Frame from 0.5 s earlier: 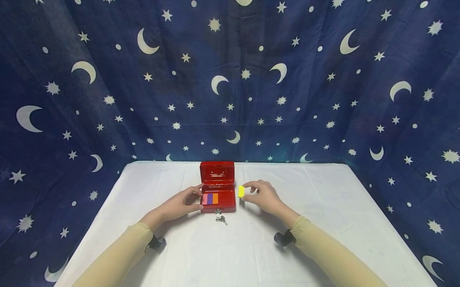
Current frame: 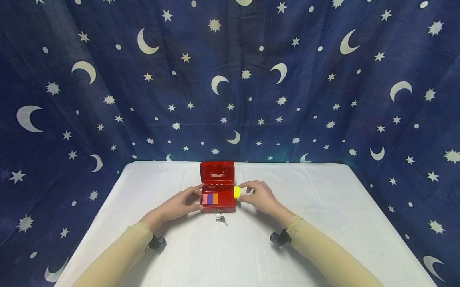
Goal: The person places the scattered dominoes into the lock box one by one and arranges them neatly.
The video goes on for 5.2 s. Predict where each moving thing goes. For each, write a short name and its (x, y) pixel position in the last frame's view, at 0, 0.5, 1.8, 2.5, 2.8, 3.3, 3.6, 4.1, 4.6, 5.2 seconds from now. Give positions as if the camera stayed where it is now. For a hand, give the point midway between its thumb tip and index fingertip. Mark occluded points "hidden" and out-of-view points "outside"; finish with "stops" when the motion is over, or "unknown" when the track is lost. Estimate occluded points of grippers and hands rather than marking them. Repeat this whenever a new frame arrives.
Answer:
yellow domino: (237, 192) (234, 192) (223, 192) (222, 193) (221, 194) (221, 196) stops
right hand: (239, 194) (236, 194) (226, 193) (224, 195) (223, 196) (224, 198) stops

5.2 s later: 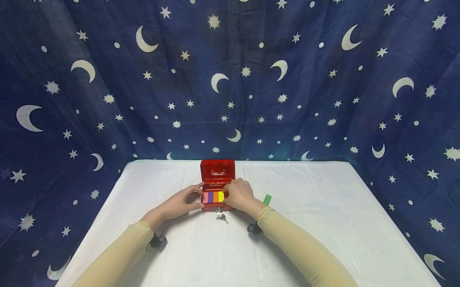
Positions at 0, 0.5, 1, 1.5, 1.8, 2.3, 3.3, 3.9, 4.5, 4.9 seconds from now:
right hand: (224, 199) (224, 199) (224, 198) (225, 194) (227, 193) (230, 192) (244, 189) (257, 192) (266, 199) (268, 200)

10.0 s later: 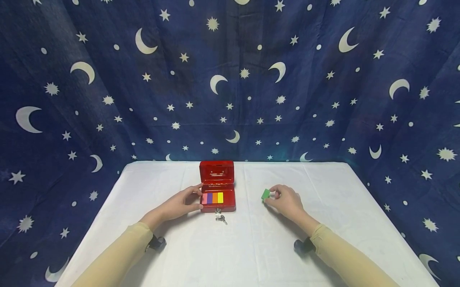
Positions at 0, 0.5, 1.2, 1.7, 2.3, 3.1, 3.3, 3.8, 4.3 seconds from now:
green domino: (265, 195) (261, 192) (252, 190) (245, 189) (239, 189) (231, 190) (229, 190) (225, 193) (225, 194)
right hand: (270, 196) (266, 194) (255, 193) (249, 191) (242, 191) (234, 191) (231, 192) (228, 195) (228, 197)

